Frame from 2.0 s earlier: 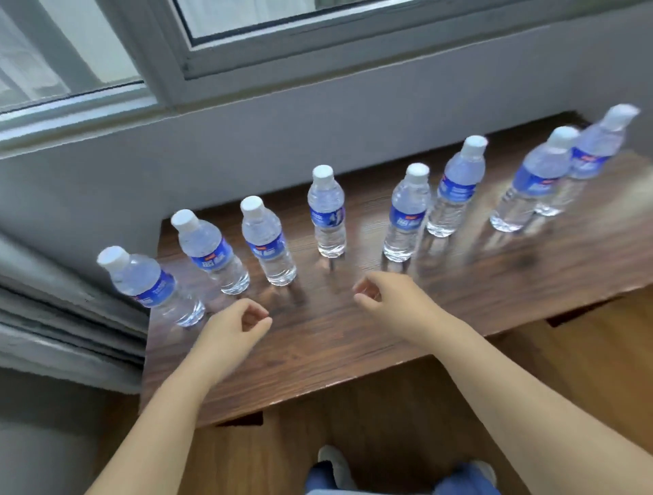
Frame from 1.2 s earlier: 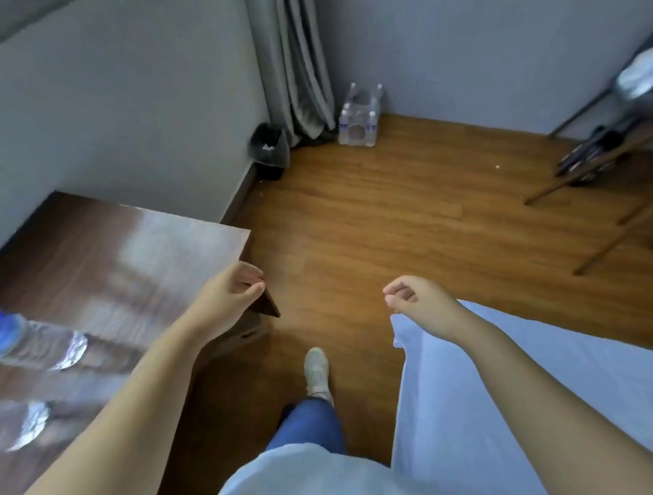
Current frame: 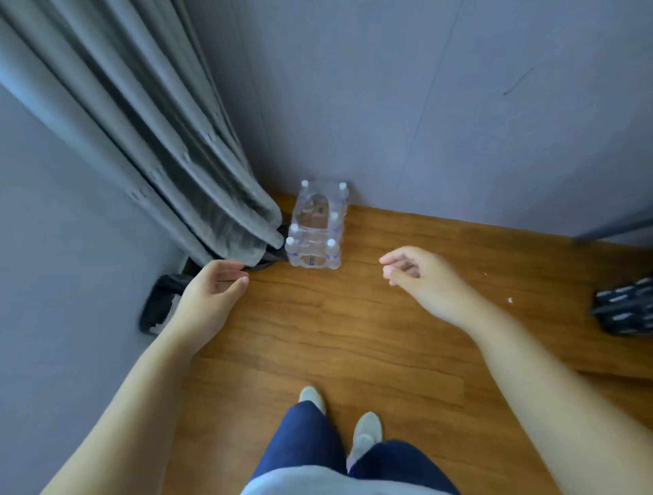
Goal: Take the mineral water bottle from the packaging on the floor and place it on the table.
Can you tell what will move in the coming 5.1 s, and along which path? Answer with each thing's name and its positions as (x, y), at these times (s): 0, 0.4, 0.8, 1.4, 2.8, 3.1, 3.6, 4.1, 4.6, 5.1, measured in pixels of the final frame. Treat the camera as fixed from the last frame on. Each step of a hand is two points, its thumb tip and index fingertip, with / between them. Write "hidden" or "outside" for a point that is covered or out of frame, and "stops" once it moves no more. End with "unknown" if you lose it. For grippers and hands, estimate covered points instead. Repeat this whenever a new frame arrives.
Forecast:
blue-label water bottle: (295, 235) (295, 235) (295, 235) hidden (359, 197) (362, 203) (368, 176) (338, 69) outside hidden
blue-label water bottle: (334, 225) (334, 225) (334, 225) (334, 225) (334, 223) (325, 216) (319, 184) (244, 115) outside hidden
left hand: (246, 276)/(246, 265) (263, 195)/(260, 191) (282, 213)/(281, 210) (292, 235)/(289, 229) (332, 218)/(334, 217) (328, 212)/(325, 210) (319, 173)/(309, 172) (234, 98)/(214, 97) outside unknown
right hand: (384, 270)/(378, 265) (339, 189)/(334, 186) (315, 210)/(310, 209) (298, 229)/(298, 229) (361, 189)/(368, 184) (363, 195)/(370, 193) (370, 167)/(377, 164) (327, 62)/(335, 50) outside unknown

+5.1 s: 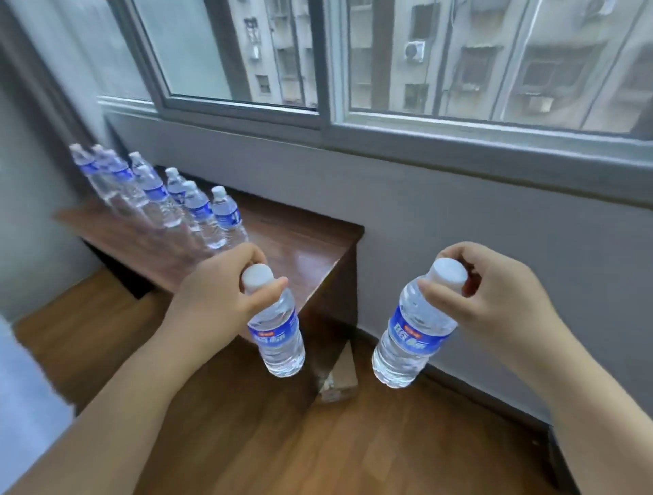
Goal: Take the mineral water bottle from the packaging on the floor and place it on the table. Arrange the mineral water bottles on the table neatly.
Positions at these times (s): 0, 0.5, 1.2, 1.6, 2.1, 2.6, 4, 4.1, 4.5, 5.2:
blue-label water bottle: (416, 327) (236, 252) (134, 219) (111, 204) (115, 190) (119, 194) stops
blue-label water bottle: (273, 322) (101, 280) (10, 211) (27, 190) (56, 173) (68, 177) (74, 179) stops
blue-label water bottle: (229, 216) (229, 216) (229, 216) (229, 216) (229, 216) (229, 216) (229, 216) (229, 216) (233, 221) (265, 212)
blue-label water bottle: (202, 215) (202, 215) (202, 215) (202, 215) (202, 215) (202, 215) (202, 215) (202, 215) (205, 213) (241, 197)
left hand: (289, 278)/(265, 280) (96, 244)/(76, 248) (18, 188)/outside (32, 171)/(17, 172) (63, 159)/(54, 159) (76, 166)/(67, 164) (148, 210)/(156, 197) (164, 215)/(174, 202) (198, 226)/(208, 211) (238, 210)/(241, 194)
right hand: (418, 284)/(432, 276) (210, 215)/(218, 208) (101, 188)/(108, 184) (84, 174)/(89, 172) (90, 166)/(94, 162) (96, 170)/(101, 168) (175, 205)/(173, 210) (193, 216)/(195, 220) (209, 227)/(234, 218) (246, 215)/(264, 206)

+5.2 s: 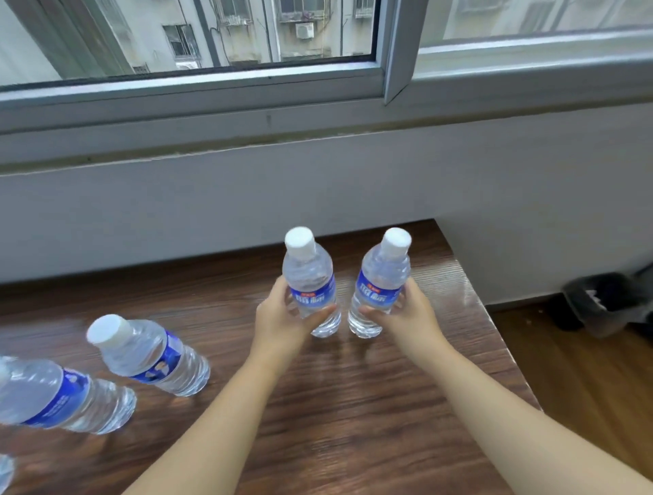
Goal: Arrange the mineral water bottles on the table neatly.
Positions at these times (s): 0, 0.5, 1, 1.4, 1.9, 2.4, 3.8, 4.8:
blue-label water bottle: (380, 284) (419, 219) (428, 199) (438, 190) (435, 190) (432, 188) hidden (445, 187)
blue-label water bottle: (311, 283) (371, 221) (389, 198) (408, 191) (402, 192) (401, 191) hidden (410, 191)
blue-label water bottle: (151, 355) (151, 355) (151, 355) (151, 355) (151, 355) (151, 355) (152, 356) (264, 268)
blue-label water bottle: (59, 398) (59, 398) (59, 398) (59, 398) (59, 398) (59, 398) (59, 398) (191, 280)
left hand: (334, 312)/(313, 278) (392, 241)/(365, 220) (410, 214)/(385, 200) (429, 206)/(401, 193) (415, 221)/(393, 202) (411, 222)/(389, 201) (102, 460)/(21, 472) (222, 296)/(195, 275)
right hand: (357, 311)/(374, 275) (407, 241)/(418, 213) (419, 220)/(428, 193) (430, 210)/(438, 182) (431, 218)/(441, 187) (428, 218)/(438, 192) (152, 404)/(149, 345) (249, 300)/(262, 268)

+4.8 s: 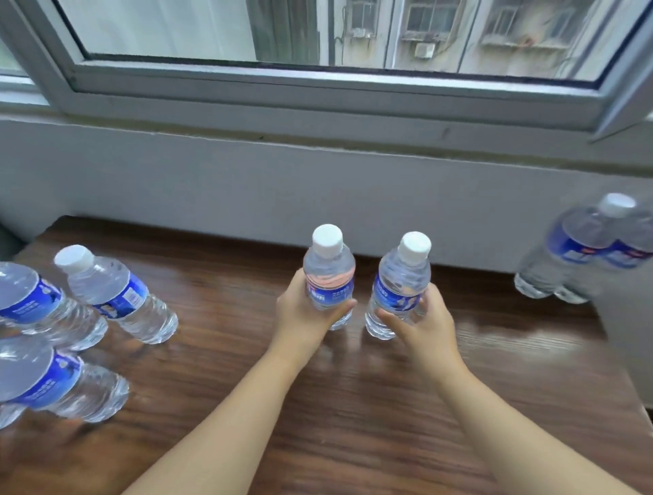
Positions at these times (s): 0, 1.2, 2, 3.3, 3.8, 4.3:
blue-label water bottle: (398, 287) (502, 242) (500, 240) (506, 238) (513, 238) (529, 240)
blue-label water bottle: (330, 278) (467, 233) (468, 231) (467, 231) (475, 233) (488, 234)
left hand: (355, 303)/(331, 274) (482, 258)/(457, 236) (469, 268)/(446, 244) (467, 274)/(442, 249) (473, 275)/(448, 250) (485, 276)/(461, 252)
right hand: (377, 316)/(398, 286) (483, 259)/(506, 240) (486, 275)/(502, 252) (480, 273)/(510, 254) (491, 276)/(516, 257) (502, 276)/(530, 266)

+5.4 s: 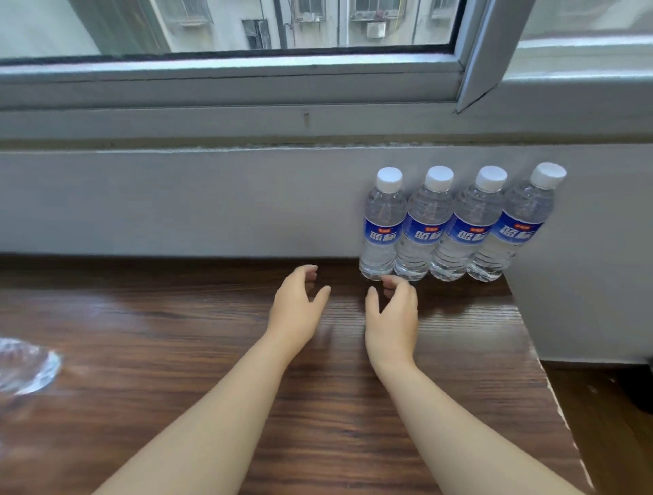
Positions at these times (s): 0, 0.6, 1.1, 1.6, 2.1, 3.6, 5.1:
blue-label water bottle: hidden outside outside outside (76, 315) (268, 222) (272, 222)
blue-label water bottle: (24, 367) (24, 367) (18, 331) (55, 326) (227, 280) (340, 225) (337, 226)
left hand: (327, 287)/(316, 267) outside outside outside (136, 334)/(118, 313) (294, 259)/(270, 236) (289, 264)/(269, 234)
right hand: (374, 287)/(383, 276) (49, 404)/(48, 369) outside outside (164, 321)/(186, 290) (305, 252)/(334, 223) (293, 255)/(331, 234)

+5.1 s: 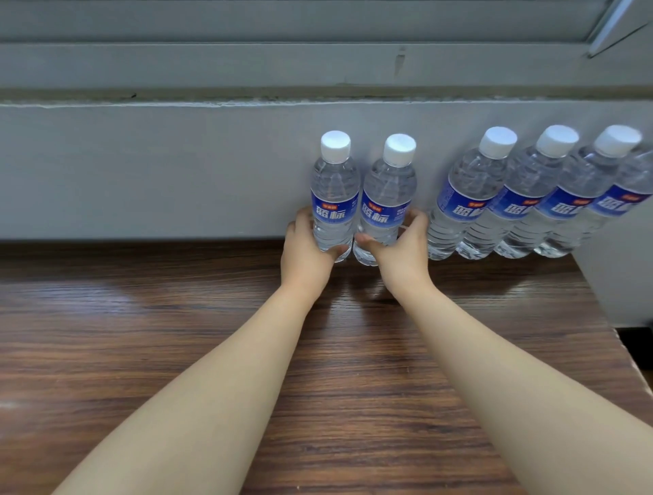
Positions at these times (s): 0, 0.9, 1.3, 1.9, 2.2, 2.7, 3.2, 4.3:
blue-label water bottle: (335, 197) (348, 201) (363, 199) (370, 196) (366, 200) stops
blue-label water bottle: outside outside outside outside outside outside outside (4, 302)
blue-label water bottle: (386, 200) (397, 197) (412, 195) (420, 195) (406, 201) stops
blue-label water bottle: outside outside outside outside outside outside outside (109, 268)
left hand: (349, 245)/(321, 211) (357, 254)/(334, 214) (370, 252)/(346, 216) (375, 249)/(349, 214) (364, 260)/(327, 223) (28, 440)/(13, 419) outside (44, 337)/(17, 302)
right hand: (356, 235)/(396, 210) (379, 247)/(405, 225) (391, 243)/(420, 225) (396, 240)/(429, 225) (394, 251)/(414, 244) (107, 350)/(116, 318) outside (90, 309)/(138, 265)

